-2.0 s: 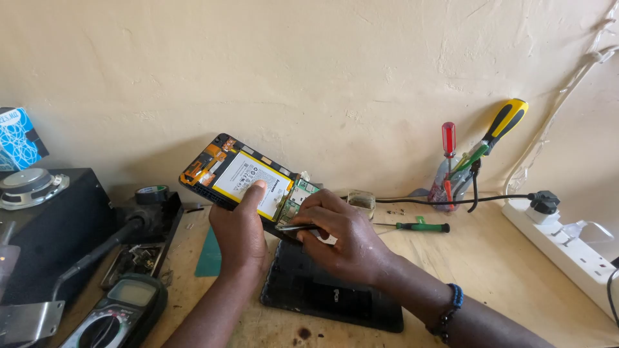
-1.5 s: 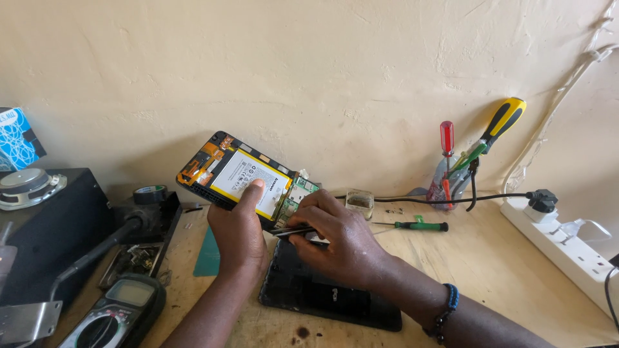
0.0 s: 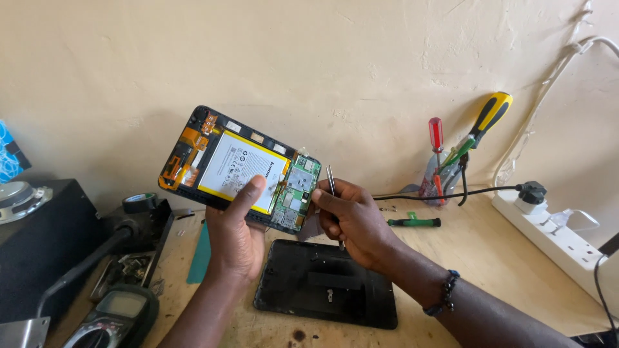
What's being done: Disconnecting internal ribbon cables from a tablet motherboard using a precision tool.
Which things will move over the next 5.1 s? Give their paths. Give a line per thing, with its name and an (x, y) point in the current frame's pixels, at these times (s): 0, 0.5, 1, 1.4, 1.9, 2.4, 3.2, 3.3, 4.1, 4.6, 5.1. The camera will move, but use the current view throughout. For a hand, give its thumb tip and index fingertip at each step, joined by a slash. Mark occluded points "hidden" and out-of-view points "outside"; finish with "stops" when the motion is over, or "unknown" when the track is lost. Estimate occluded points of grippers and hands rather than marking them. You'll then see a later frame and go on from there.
opened tablet with exposed battery and motherboard: (242, 172) (254, 164) (254, 166) (255, 169) (252, 172) (248, 169) (240, 165) (243, 166) (248, 167) stops
metal tweezers: (335, 201) (341, 201) (339, 201) (340, 201) (338, 175) (320, 216) (327, 205) (326, 204) (314, 224) (313, 228) (316, 240)
left hand: (261, 173)/(234, 153) (300, 216)/(267, 164) (299, 211)/(264, 167) (301, 207)/(265, 168) (300, 204)/(263, 168) (300, 206)/(266, 168) (289, 202)/(250, 164) (294, 203)/(255, 163) (305, 203)/(272, 169) (300, 201)/(267, 165) (300, 199)/(266, 163)
right hand: (317, 195)/(308, 196) (323, 189)/(315, 188) (322, 186)/(314, 187) (324, 185)/(313, 187) (323, 188)/(318, 181) (311, 215)/(300, 201) (314, 209)/(303, 200) (313, 208)/(303, 202) (310, 210)/(305, 209) (307, 214)/(308, 209) (319, 213)/(309, 207)

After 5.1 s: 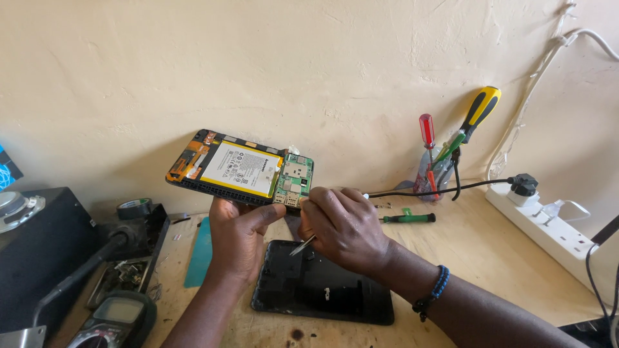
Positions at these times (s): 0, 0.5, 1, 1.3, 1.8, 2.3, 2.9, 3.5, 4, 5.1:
opened tablet with exposed battery and motherboard: (244, 172) (243, 171) (244, 172) (244, 173) (246, 171) (248, 172) (264, 200) (262, 203) (258, 201) (256, 201)
metal tweezers: (310, 240) (314, 241) (311, 244) (310, 244) (312, 246) (351, 169) (340, 185) (332, 200) (331, 204) hidden
left hand: (293, 199)/(258, 165) (291, 201)/(256, 165) (293, 200)/(260, 168) (290, 200)/(260, 165) (294, 203)/(261, 169) (286, 210)/(258, 169) (256, 244)/(266, 199) (250, 247)/(265, 200) (246, 247)/(263, 200) (249, 248)/(257, 194)
right hand: (312, 213)/(303, 207) (303, 209)/(303, 210) (311, 214)/(303, 209) (308, 213)/(304, 209) (306, 213)/(303, 214) (336, 169)/(341, 163) (333, 189)/(329, 188) (333, 206)/(332, 212) (331, 212)/(329, 219) (319, 217)/(318, 214)

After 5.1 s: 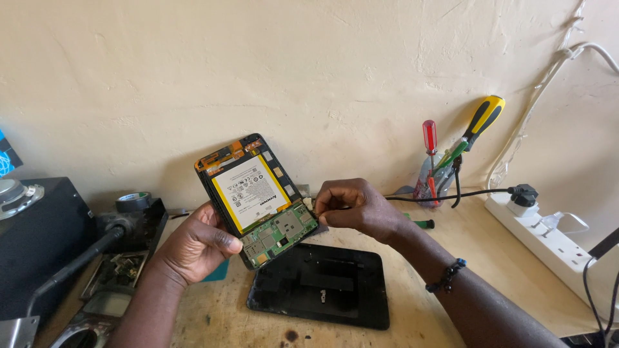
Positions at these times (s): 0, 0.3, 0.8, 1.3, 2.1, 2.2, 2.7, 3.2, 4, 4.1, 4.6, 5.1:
left hand: (246, 247)/(256, 193) (246, 246)/(256, 192) (245, 247)/(254, 192) (244, 247)/(254, 191) (245, 251)/(257, 194) (246, 250)/(258, 192) (244, 246)/(253, 189) (250, 258)/(264, 201) (279, 229)/(271, 196) (276, 220)/(266, 192) (266, 208)/(250, 184) (268, 207)/(253, 188)
right hand: (318, 219)/(317, 216) (318, 219)/(316, 216) (318, 222)/(316, 218) (315, 226)/(316, 222) (314, 230)/(315, 225) (314, 231)/(314, 226) (311, 224)/(303, 200) (309, 216)/(303, 203) (316, 208)/(313, 197) (331, 200)/(325, 181) (277, 246)/(278, 222) (277, 242)/(283, 247)

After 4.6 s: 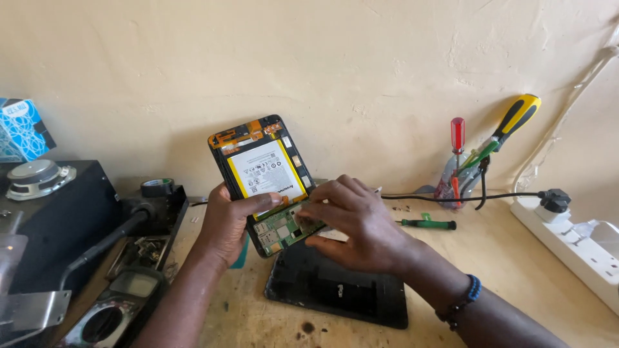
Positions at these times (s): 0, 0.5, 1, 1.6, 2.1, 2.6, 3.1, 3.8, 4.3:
metal tweezers: (368, 195) (360, 202) (348, 211) (367, 186) (352, 184) (355, 200) (342, 163) (348, 189) (357, 189)
right hand: (299, 237)/(301, 213) (300, 233)/(304, 239) (297, 240)/(300, 244) (361, 201)/(353, 180) (333, 188)/(321, 172) (356, 171)/(341, 158) (331, 191)/(328, 187) (323, 201)/(323, 195) (329, 203)/(325, 201)

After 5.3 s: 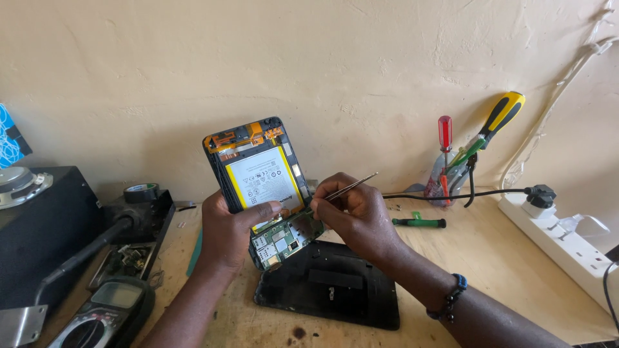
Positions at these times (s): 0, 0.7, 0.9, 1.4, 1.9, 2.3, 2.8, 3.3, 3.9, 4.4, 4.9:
opened tablet with exposed battery and motherboard: (262, 190) (279, 199) (281, 201) (290, 202) (291, 202) (285, 197) (279, 192) (275, 186) (273, 180) (257, 166) (261, 169)
metal tweezers: (344, 189) (346, 185) (345, 185) (350, 185) (352, 181) (362, 180) (325, 216) (325, 211) (329, 203) (355, 192) (353, 194)
left hand: (287, 203)/(271, 191) (301, 217)/(289, 201) (301, 217)/(289, 201) (297, 223)/(297, 200) (283, 242)/(296, 197) (278, 234)/(288, 193) (274, 231)/(281, 186) (274, 232)/(274, 189) (284, 230)/(278, 186) (280, 218)/(265, 171) (280, 222)/(268, 174)
right hand: (317, 203)/(312, 201) (327, 204)/(319, 204) (327, 205)/(318, 206) (334, 201)/(327, 202) (336, 199)/(330, 198) (333, 175)/(321, 170) (308, 242)/(303, 214) (307, 233)/(304, 207) (308, 225)/(309, 197) (329, 187)/(324, 178) (326, 191)/(322, 177)

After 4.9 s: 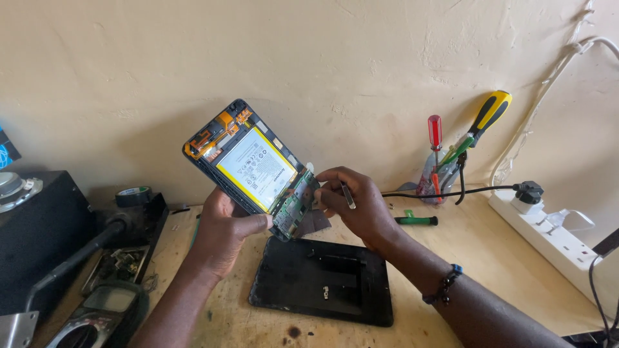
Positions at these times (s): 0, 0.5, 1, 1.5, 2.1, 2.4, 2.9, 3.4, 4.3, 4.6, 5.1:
opened tablet with exposed battery and motherboard: (254, 170) (257, 173) (263, 178) (257, 171) (261, 171) (262, 171) (260, 172) (250, 168) (252, 173) (250, 172) (252, 188)
metal tweezers: (346, 193) (352, 190) (348, 189) (334, 196) (328, 198) (328, 198) (330, 194) (378, 168) (393, 169) (374, 186) (376, 187)
left hand: (274, 222)/(262, 176) (275, 224)/(262, 177) (275, 227)/(267, 184) (280, 224)/(267, 183) (285, 224)/(271, 182) (286, 223)/(272, 184) (281, 219)/(267, 178) (261, 215)/(253, 168) (244, 206)/(240, 165) (233, 203)/(239, 157) (234, 217)/(246, 175)
right hand: (319, 192)/(316, 178) (324, 191)/(319, 186) (325, 196)/(322, 192) (296, 234)/(320, 173) (290, 239)/(315, 176) (292, 237)/(315, 177) (291, 233)/(317, 173) (354, 155)/(344, 158) (357, 167)/(349, 155) (329, 194)/(336, 183) (327, 190)/(335, 187)

